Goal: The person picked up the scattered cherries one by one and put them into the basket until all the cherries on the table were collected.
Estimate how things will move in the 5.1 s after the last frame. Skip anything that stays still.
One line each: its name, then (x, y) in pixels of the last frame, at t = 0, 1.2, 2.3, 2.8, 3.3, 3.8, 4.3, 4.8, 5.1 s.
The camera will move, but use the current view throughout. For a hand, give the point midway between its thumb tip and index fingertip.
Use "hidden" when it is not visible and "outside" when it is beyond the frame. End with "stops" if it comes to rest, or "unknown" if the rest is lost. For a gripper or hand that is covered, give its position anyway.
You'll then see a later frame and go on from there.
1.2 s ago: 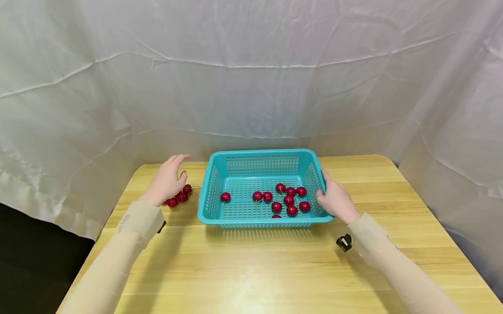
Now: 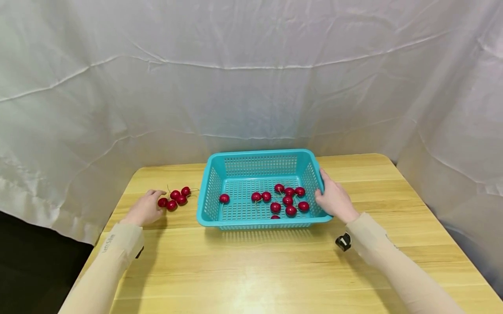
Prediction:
red cherry: (163, 202) (160, 209) (158, 214) (154, 215) (150, 212) (146, 205) (158, 182) (186, 164) (206, 158)
left hand: (166, 202) (164, 211) (163, 222) (159, 224) (156, 221) (153, 214) (164, 189) (193, 170) (213, 163)

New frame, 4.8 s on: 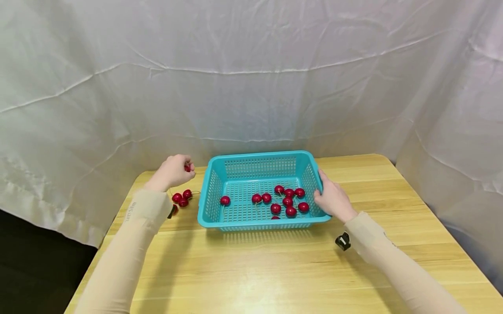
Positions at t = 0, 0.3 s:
red cherry: (187, 167) (206, 161)
left hand: (194, 173) (214, 165)

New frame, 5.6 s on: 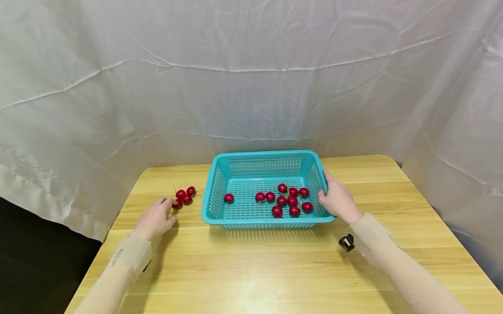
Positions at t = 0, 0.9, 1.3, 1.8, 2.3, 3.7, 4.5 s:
red cherry: (177, 203) (178, 211) (180, 214) (181, 216) (180, 219) (191, 180) (239, 172)
left hand: (177, 209) (185, 212) (188, 217) (188, 222) (184, 227) (194, 188) (241, 179)

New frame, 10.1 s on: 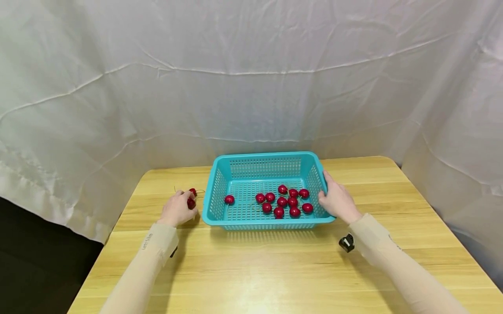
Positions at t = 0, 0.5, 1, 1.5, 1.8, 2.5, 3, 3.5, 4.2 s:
red cherry: (191, 203) (193, 207) (192, 209) (189, 208) (186, 204) (187, 183) (191, 168) (214, 160) (248, 166)
left hand: (196, 204) (198, 209) (196, 214) (193, 214) (192, 210) (193, 189) (199, 172) (223, 165) (255, 172)

